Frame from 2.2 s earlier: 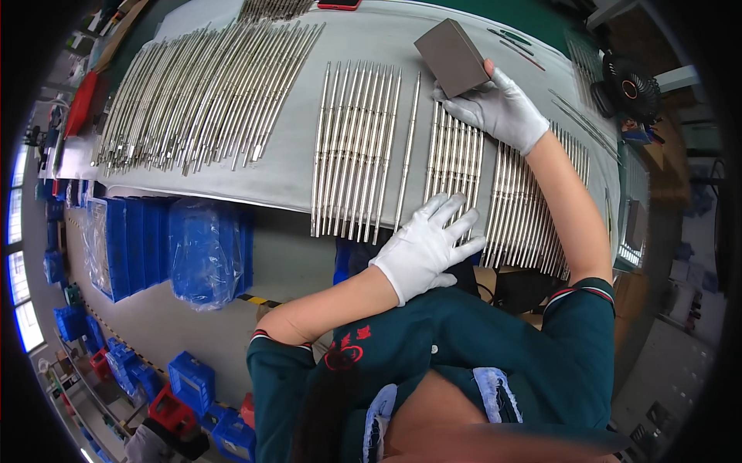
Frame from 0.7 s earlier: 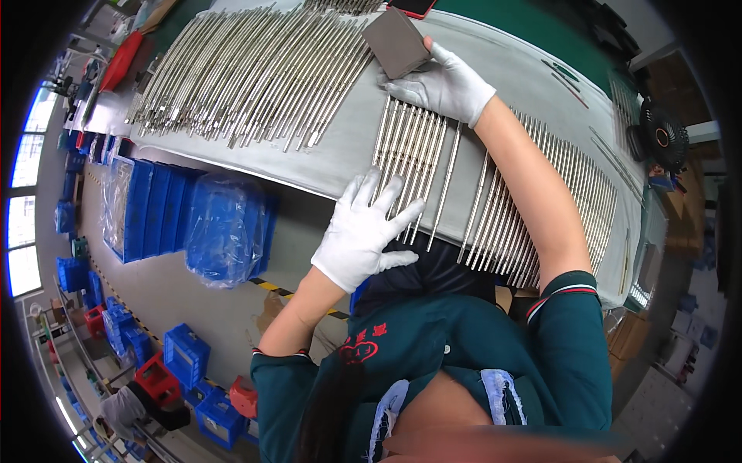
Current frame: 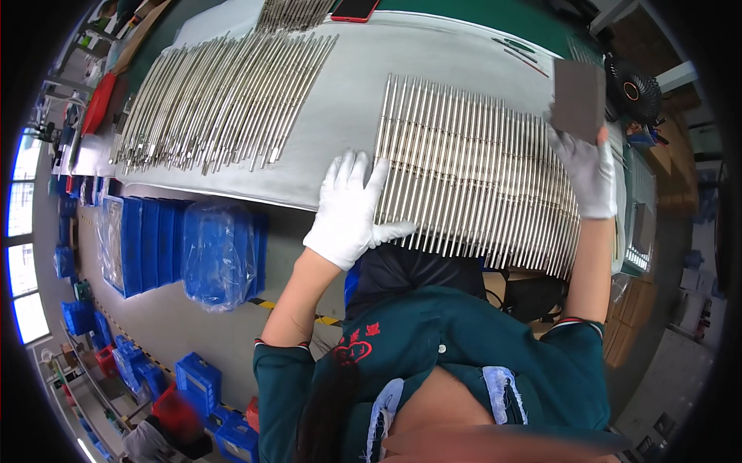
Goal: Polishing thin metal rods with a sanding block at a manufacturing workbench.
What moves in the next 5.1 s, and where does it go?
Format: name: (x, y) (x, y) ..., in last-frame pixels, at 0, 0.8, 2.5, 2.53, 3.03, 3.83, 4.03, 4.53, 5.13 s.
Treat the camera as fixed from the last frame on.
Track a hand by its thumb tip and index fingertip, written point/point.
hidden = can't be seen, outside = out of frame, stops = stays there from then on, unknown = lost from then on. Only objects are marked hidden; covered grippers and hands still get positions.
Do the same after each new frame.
gray sanding block: (577, 100) (628, 192) (645, 232) (645, 231) (629, 201) (548, 159) (549, 159) (510, 149) (525, 163)
row of thin shiny metal rods: (475, 168) (485, 180) (477, 179) (477, 178) (483, 178) stops
left hand: (413, 231)/(387, 159) (488, 274)/(506, 213) (559, 290)/(578, 251) (561, 288)/(578, 249) (544, 284)/(560, 237) (479, 254)/(503, 221) (486, 273)/(505, 237) (496, 279)/(507, 241) (496, 279)/(504, 246)
right hand: (606, 130)/(568, 106) (632, 225)/(619, 193) (641, 264)/(636, 229) (641, 264)/(637, 228) (611, 228)/(628, 203) (549, 189)/(554, 155) (550, 189)/(549, 157) (525, 180)/(510, 154) (534, 195)/(518, 169)

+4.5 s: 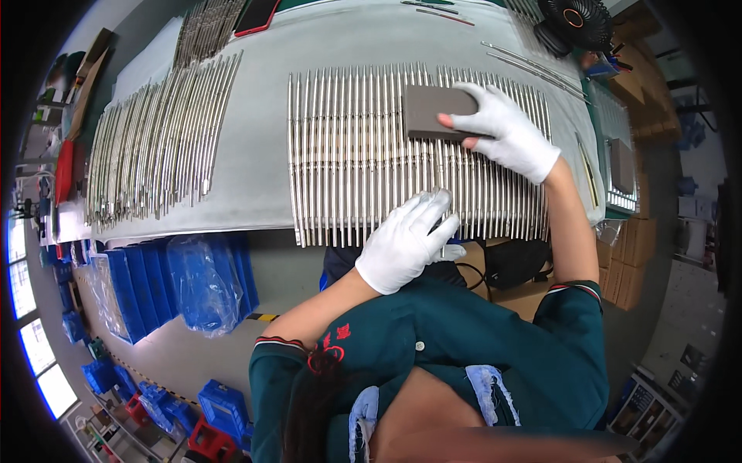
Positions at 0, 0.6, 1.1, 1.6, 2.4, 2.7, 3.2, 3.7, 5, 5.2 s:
gray sanding block: (441, 113) (462, 124) (439, 147) (485, 145) (528, 147) (511, 148) (498, 147) (445, 105) (527, 113) (527, 114)
left hand: (456, 255)/(456, 214) (457, 255)/(455, 219) (456, 254)/(453, 220) (455, 255)/(455, 218) (446, 244)/(448, 187) (432, 230)/(441, 187) (439, 241)/(443, 200) (450, 250)/(452, 209) (436, 245)/(441, 205) (376, 263)/(379, 250)
right hand: (467, 141)/(441, 118) (481, 155)/(453, 132) (474, 172)/(448, 150) (506, 181)/(490, 145) (532, 184)/(538, 146) (517, 186)/(518, 146) (506, 180)/(503, 143) (468, 134)/(440, 111) (523, 170)/(534, 132) (470, 267)/(462, 263)

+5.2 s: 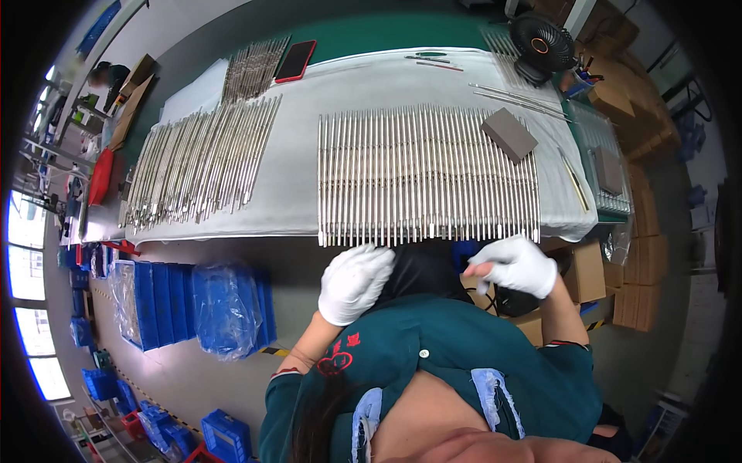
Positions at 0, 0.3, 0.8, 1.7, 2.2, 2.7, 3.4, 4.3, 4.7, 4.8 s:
left hand: (390, 269)/(392, 255) (340, 270)/(339, 279) (371, 254)/(353, 251) (375, 256)/(366, 260) (372, 254)/(365, 258) (372, 254)/(365, 260) (372, 255)/(365, 261) (362, 255)/(364, 274) (375, 252)/(387, 262) (378, 256)/(386, 262)
right hand: (473, 266)/(467, 268) (419, 269)/(440, 268) (433, 296)/(447, 294) (419, 286)/(439, 284) (409, 270)/(430, 272) (418, 283)/(434, 287) (420, 286)/(435, 284) (414, 265)/(402, 266) (413, 263)/(390, 260) (415, 262)/(389, 264)

